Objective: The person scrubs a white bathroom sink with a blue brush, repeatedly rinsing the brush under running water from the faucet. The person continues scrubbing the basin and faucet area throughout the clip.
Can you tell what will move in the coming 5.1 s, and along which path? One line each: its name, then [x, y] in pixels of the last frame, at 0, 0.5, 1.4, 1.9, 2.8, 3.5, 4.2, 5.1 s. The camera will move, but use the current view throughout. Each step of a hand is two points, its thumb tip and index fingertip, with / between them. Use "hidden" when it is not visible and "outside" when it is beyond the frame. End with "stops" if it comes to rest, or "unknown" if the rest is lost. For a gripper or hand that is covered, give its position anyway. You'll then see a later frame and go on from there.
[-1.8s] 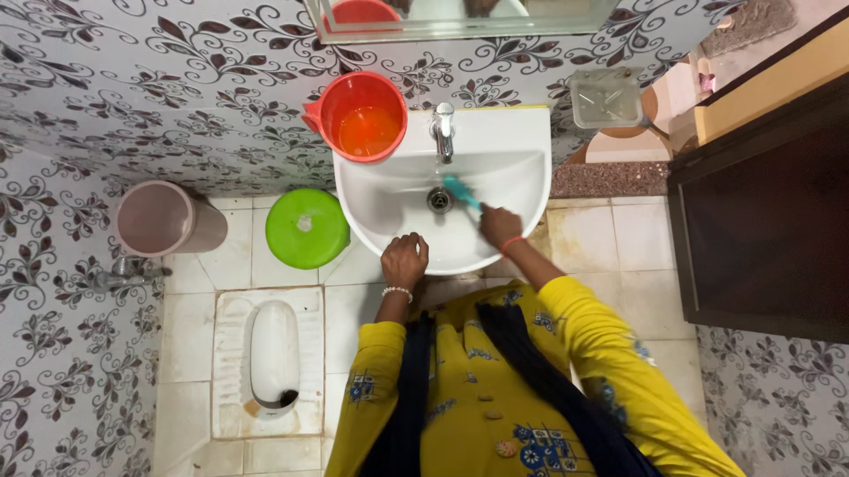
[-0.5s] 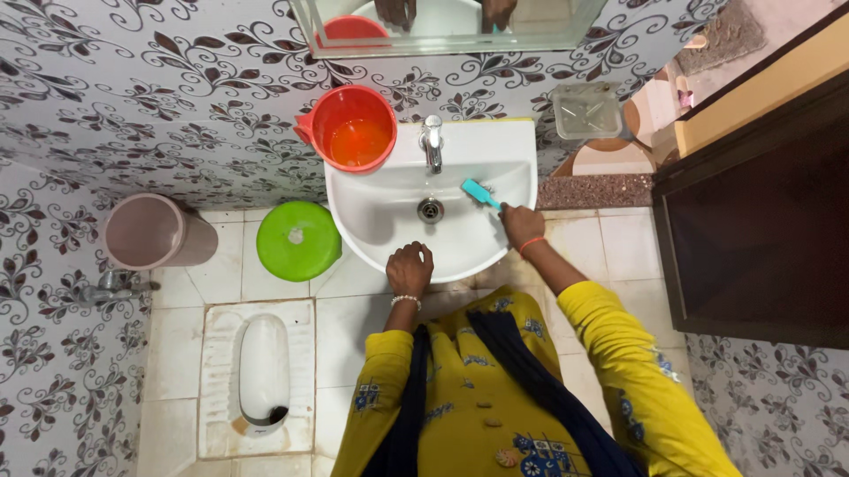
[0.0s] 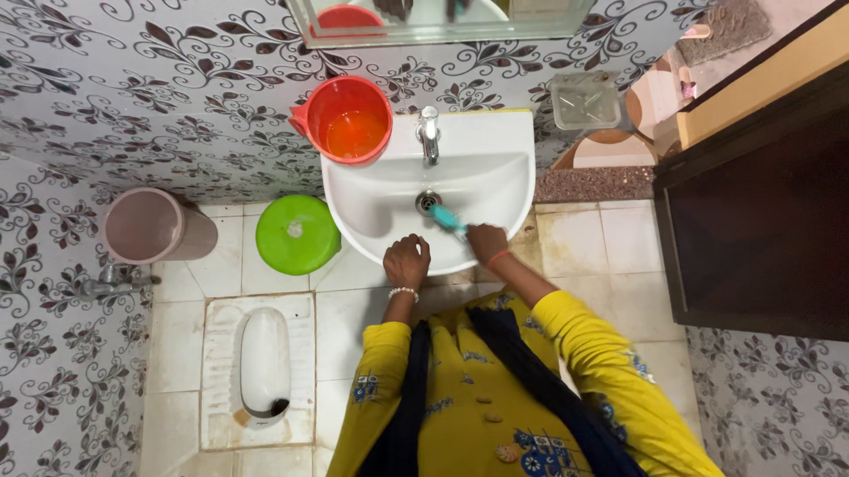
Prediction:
turquoise scrub brush: [455, 224] [427, 237] [452, 233] [444, 209] [399, 200] [429, 230] [467, 227] [436, 240]
right hand: [467, 234]/[472, 234] [447, 252]/[451, 253] [465, 241]/[467, 237] [459, 221]/[460, 211] [417, 221]/[417, 210] [444, 239]/[449, 238] [479, 227]/[481, 229] [456, 246]/[459, 247]

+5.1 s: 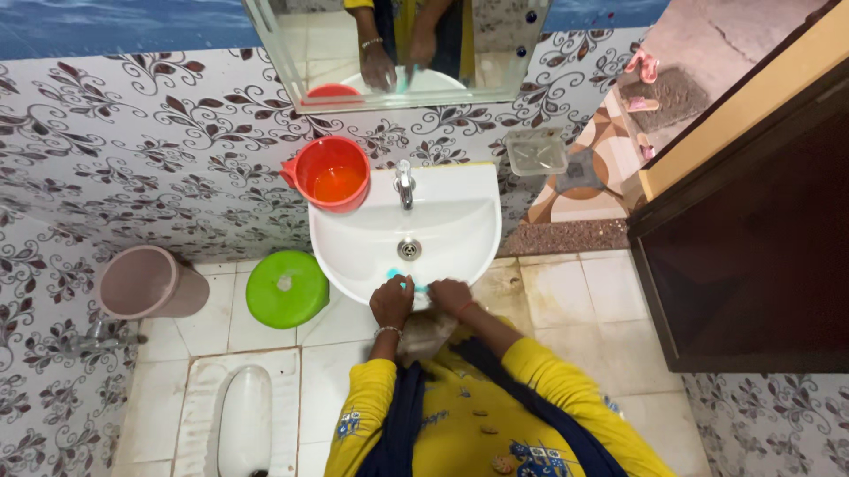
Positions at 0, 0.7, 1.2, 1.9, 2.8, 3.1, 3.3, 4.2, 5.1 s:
turquoise scrub brush: [413, 286] [434, 273] [481, 231] [476, 236] [475, 236] [397, 280] [455, 260] [477, 238] [478, 244]
right hand: [431, 291]/[435, 293] [444, 277]/[451, 278] [491, 240]/[496, 245] [483, 247]/[487, 248] [480, 245]/[484, 248] [417, 295]/[420, 294] [464, 263]/[466, 266] [485, 252]/[489, 253] [488, 256]/[492, 256]

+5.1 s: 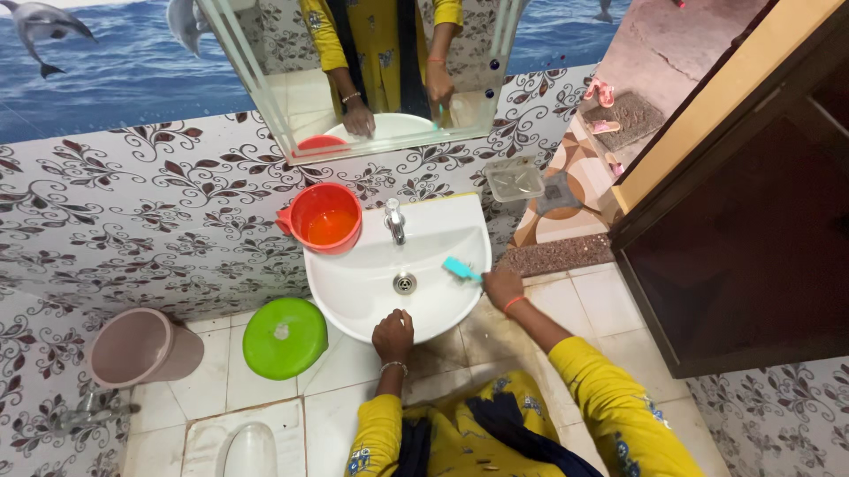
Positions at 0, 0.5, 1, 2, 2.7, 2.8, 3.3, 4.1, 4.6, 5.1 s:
turquoise scrub brush: [470, 274] [447, 304] [445, 307] [435, 313] [454, 301] [440, 313] [466, 284] [460, 292] [439, 315] [468, 279]
right hand: [480, 285]/[485, 284] [457, 306]/[460, 307] [459, 307]/[463, 308] [453, 317]/[458, 315] [465, 302]/[468, 304] [455, 314]/[459, 314] [480, 288]/[483, 291] [473, 297]/[476, 298] [453, 316]/[456, 318] [483, 289]/[485, 291]

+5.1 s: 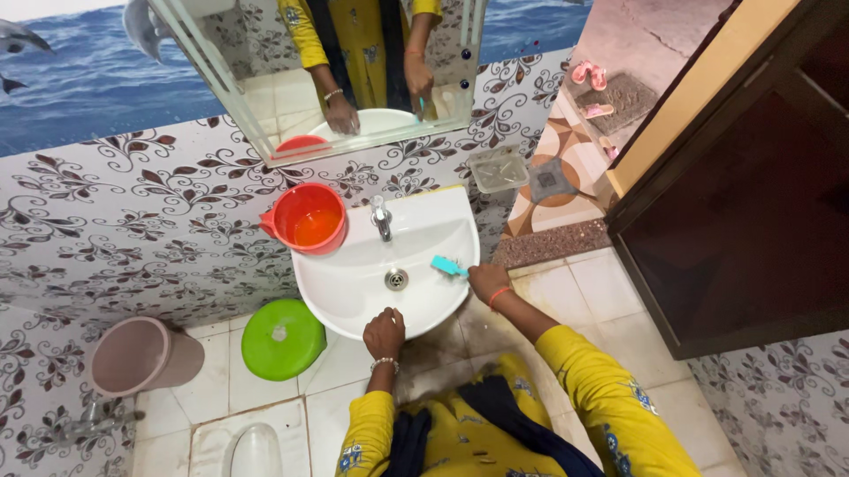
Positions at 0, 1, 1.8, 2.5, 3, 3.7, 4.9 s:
turquoise scrub brush: [456, 270] [452, 277] [428, 265] [316, 215] [314, 220] [446, 229] [424, 238]
left hand: [395, 310]/[393, 319] [394, 309]/[392, 319] [389, 303]/[386, 311] [384, 309]/[382, 316] [383, 309]/[383, 316] [393, 313]/[390, 319] [418, 312]/[414, 323]
right hand: [472, 280]/[474, 282] [462, 285]/[467, 286] [447, 288]/[447, 274] [333, 215]/[339, 215] [330, 214]/[337, 213] [460, 251]/[461, 234] [439, 264]/[441, 246]

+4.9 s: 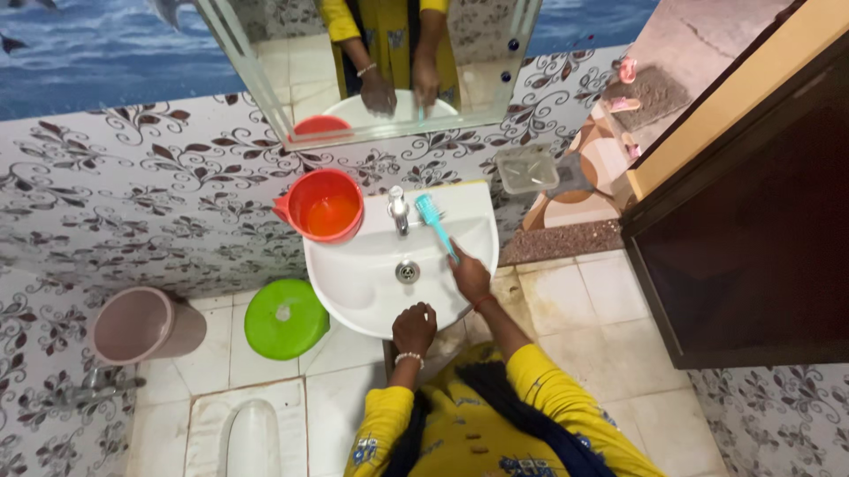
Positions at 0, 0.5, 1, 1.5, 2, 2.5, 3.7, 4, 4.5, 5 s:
turquoise scrub brush: [439, 229] [480, 215] [471, 211] [427, 223] [427, 225] [482, 212] [450, 242] [484, 236] [474, 238] [425, 236]
right hand: [453, 257]/[456, 239] [482, 242]/[486, 225] [473, 239]/[477, 220] [440, 252]/[443, 232] [441, 255]/[444, 235] [482, 240]/[488, 223] [459, 272]/[462, 253] [486, 264]/[491, 247] [475, 268]/[481, 251] [438, 267]/[440, 248]

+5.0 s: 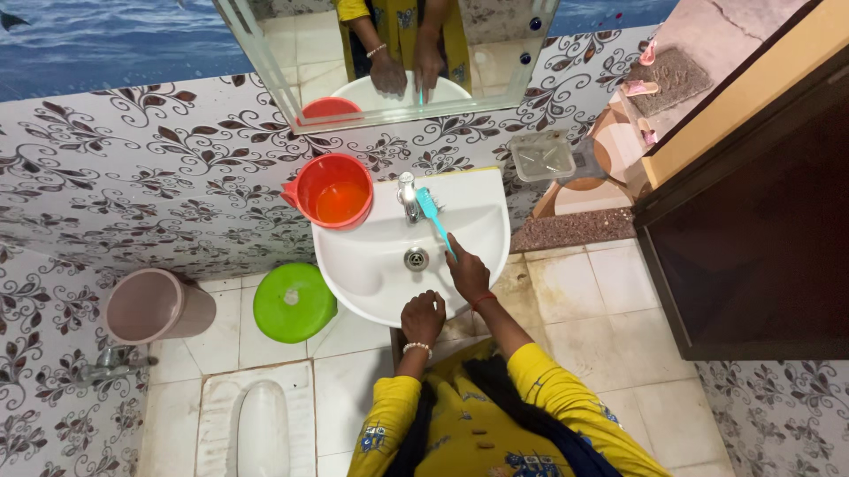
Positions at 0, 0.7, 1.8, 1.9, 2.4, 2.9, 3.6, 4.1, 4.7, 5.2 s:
turquoise scrub brush: [436, 221] [435, 210] [504, 190] [500, 187] [473, 195] [435, 206] [438, 212] [494, 207] [503, 214] [486, 213]
right hand: [450, 253]/[452, 233] [448, 239]/[451, 220] [501, 218]/[508, 201] [499, 217]/[506, 199] [473, 226]/[479, 205] [445, 237]/[449, 215] [449, 243]/[453, 221] [492, 240]/[501, 221] [500, 245]/[509, 225] [486, 248]/[493, 229]

